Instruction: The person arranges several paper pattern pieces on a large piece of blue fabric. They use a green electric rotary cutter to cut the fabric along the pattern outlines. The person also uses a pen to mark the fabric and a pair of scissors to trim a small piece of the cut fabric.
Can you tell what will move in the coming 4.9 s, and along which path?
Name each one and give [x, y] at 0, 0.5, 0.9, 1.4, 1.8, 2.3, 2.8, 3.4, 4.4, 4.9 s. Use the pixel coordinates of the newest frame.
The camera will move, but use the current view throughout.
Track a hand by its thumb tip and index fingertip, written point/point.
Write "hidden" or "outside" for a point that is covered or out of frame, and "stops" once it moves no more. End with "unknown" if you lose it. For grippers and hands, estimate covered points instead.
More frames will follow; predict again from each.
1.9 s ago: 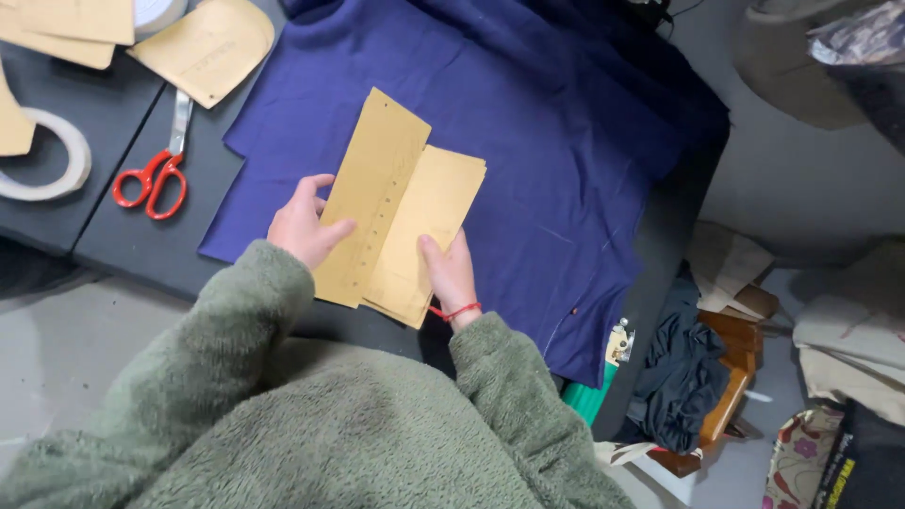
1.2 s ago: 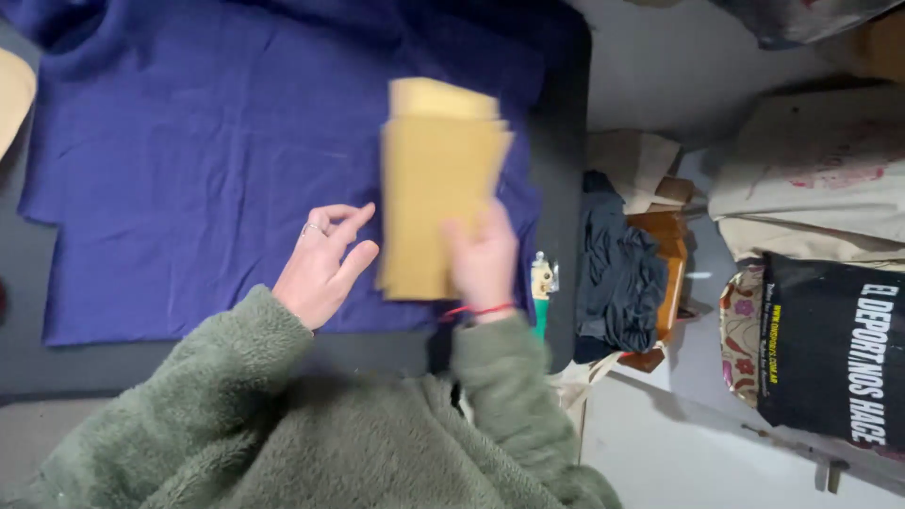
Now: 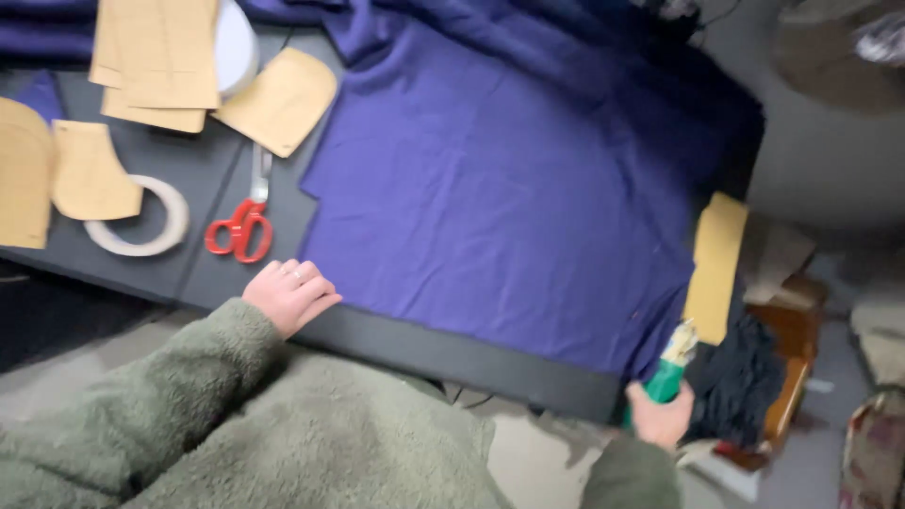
green electric rotary cutter: [665, 376] [441, 455] [260, 367] [230, 329] [250, 296] [265, 230] [287, 169] [309, 103] [317, 372] [325, 334]
left hand: [333, 295]/[325, 290] [278, 282]/[276, 270] [265, 282]/[264, 275] [260, 284]/[260, 277] [248, 286]/[250, 279] [246, 282]/[235, 279] [240, 288]/[229, 285] [222, 269]/[210, 265] [297, 319]/[324, 290] [297, 322]/[322, 299]
right hand: [634, 385]/[680, 379] [468, 449]/[466, 429] [264, 384]/[299, 366] [248, 340]/[280, 330] [271, 302]/[299, 295] [292, 235]/[312, 241] [316, 178]/[329, 188] [333, 109]/[344, 127] [323, 384]/[341, 377] [338, 340]/[358, 330]

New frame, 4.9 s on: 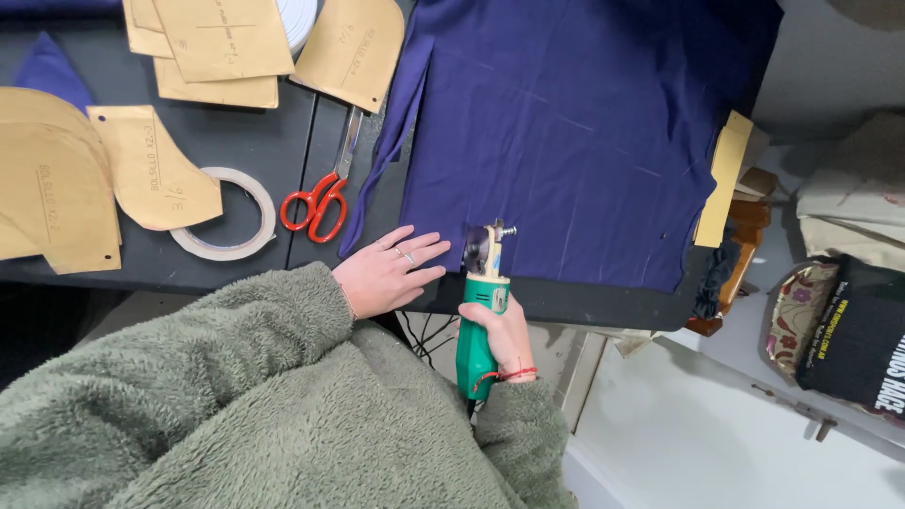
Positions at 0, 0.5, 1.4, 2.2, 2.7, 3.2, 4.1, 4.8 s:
green electric rotary cutter: [482, 308] [488, 256] [521, 163] [578, 109] [543, 85] [520, 74] [541, 103] [596, 179]
thin blue fabric scrap strip: [385, 148] [385, 148] [385, 148] [385, 148] [385, 148] [435, 135] [252, 220] hidden
long blue fabric rectangle: hidden hidden [474, 193] [474, 193] [474, 193] [474, 193] [474, 193] [469, 169]
left hand: [418, 294]/[439, 270] [415, 290]/[436, 269] [416, 275]/[425, 263] [438, 282]/[449, 270] [435, 282]/[448, 269] [444, 204]/[437, 157] [234, 268]/[235, 253] [431, 186]/[407, 155]
right hand: [464, 306]/[472, 292] [473, 253]/[475, 251] [507, 155]/[506, 160] [594, 137]/[568, 110] [560, 115]/[533, 88] [539, 110]/[512, 82] [536, 132]/[518, 87] [580, 200]/[576, 177]

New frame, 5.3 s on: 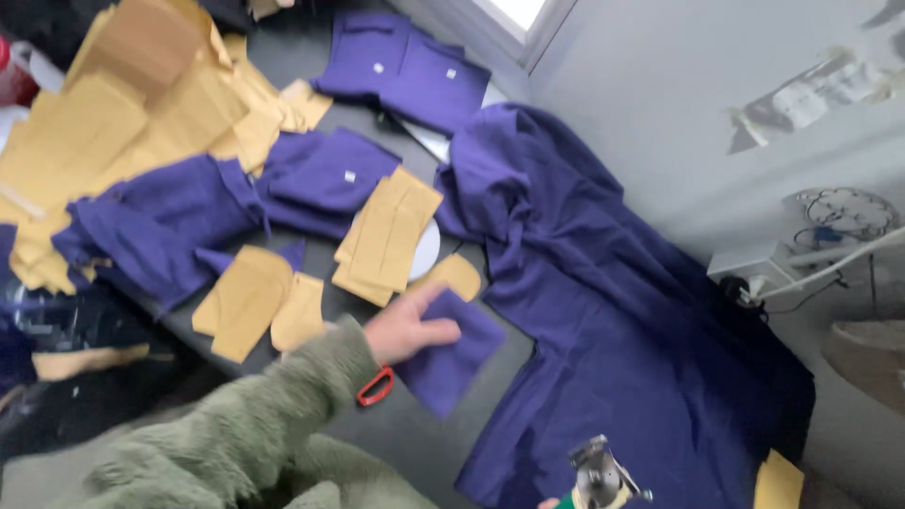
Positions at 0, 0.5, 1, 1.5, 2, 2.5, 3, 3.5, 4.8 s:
green electric rotary cutter: outside outside outside outside outside outside outside [540, 474] [592, 438]
left hand: [457, 333]/[467, 307] [370, 157]/[369, 112] outside [479, 508]/[512, 426] outside/[511, 429] outside/[511, 428] outside/[509, 427] outside/[508, 426] [452, 502]/[468, 501]

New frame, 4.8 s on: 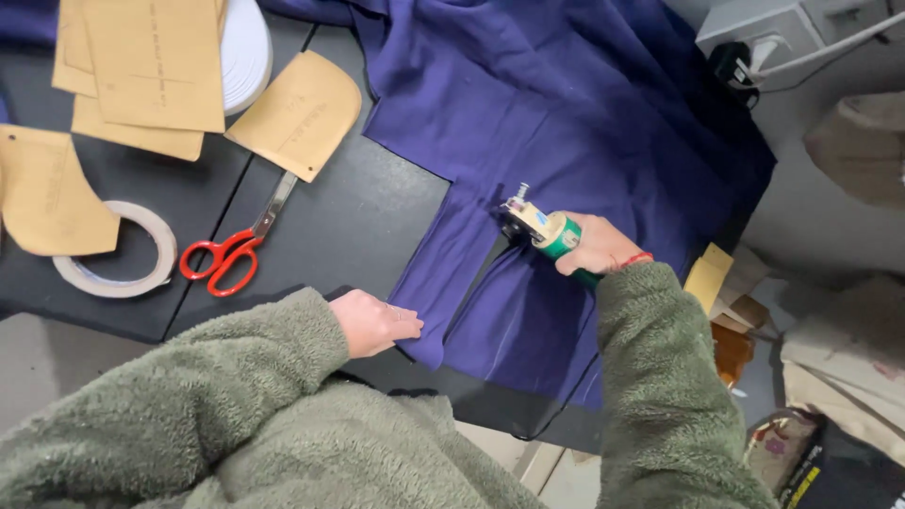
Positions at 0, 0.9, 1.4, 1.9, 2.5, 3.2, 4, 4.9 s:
green electric rotary cutter: [549, 235] [498, 205] [524, 318] [543, 405] [463, 439] [466, 418] [489, 369] [527, 291]
small blue fabric rectangle: [445, 276] [438, 283] [441, 14] hidden hidden hidden hidden hidden
left hand: [394, 337]/[412, 330] [425, 288]/[425, 275] [421, 35]/outside outside [492, 298]/[518, 250] [446, 352]/[481, 264] stops
right hand: [563, 271]/[546, 239] [501, 252]/[494, 208] unknown

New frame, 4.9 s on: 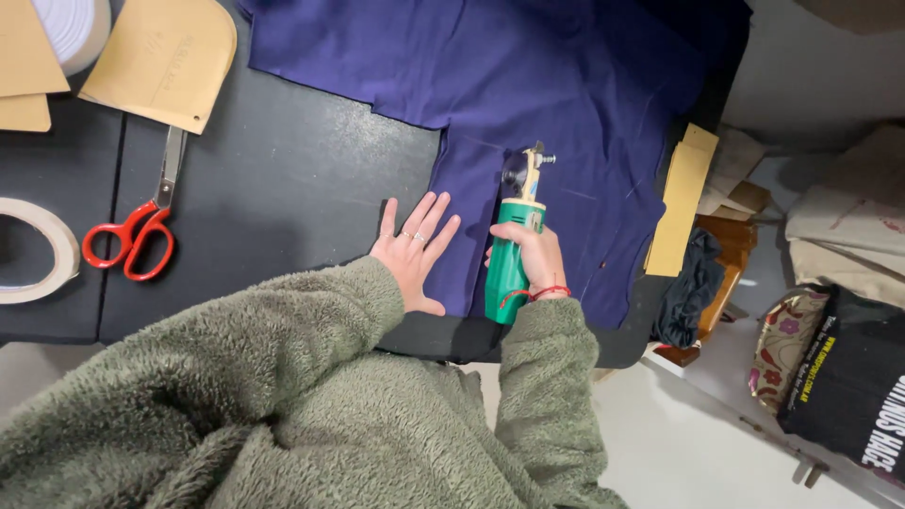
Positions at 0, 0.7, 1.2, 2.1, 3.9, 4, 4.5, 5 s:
green electric rotary cutter: [516, 233] [558, 182] [533, 151] [556, 226] hidden [533, 329] [509, 347] [513, 322]
left hand: [439, 315]/[455, 215] [433, 299]/[445, 283] [435, 299]/[443, 285] [439, 220]/[447, 182] outside [399, 81]/[415, 94] [505, 231]/[520, 164] [489, 263]/[502, 170]
right hand: [497, 227]/[498, 225] [567, 213]/[552, 181] [552, 186]/[527, 150] [529, 236]/[548, 200] unknown

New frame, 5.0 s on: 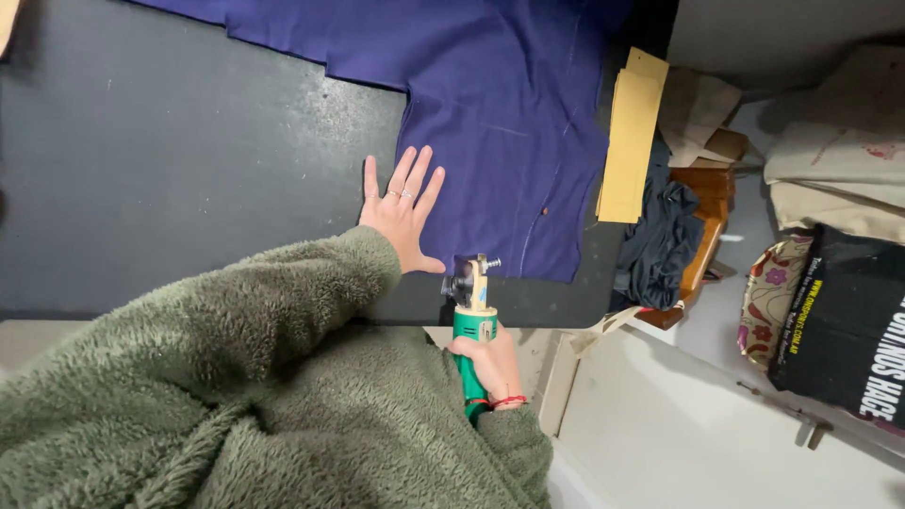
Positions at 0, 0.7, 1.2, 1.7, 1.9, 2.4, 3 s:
green electric rotary cutter: [474, 332] [477, 291] [483, 250] [489, 198] [495, 171] [542, 136] [490, 106]
left hand: [439, 271]/[438, 166] [437, 272]/[436, 168] [438, 272]/[436, 168] [437, 270]/[436, 166] [433, 272]/[437, 170] [417, 256]/[433, 242] [422, 259]/[440, 244]
right hand: [455, 343]/[465, 329] [459, 298]/[465, 288] [464, 253]/[468, 248] [470, 199]/[473, 197] [476, 174]/[477, 177] [553, 162]/[534, 133] [514, 136]/[485, 106]

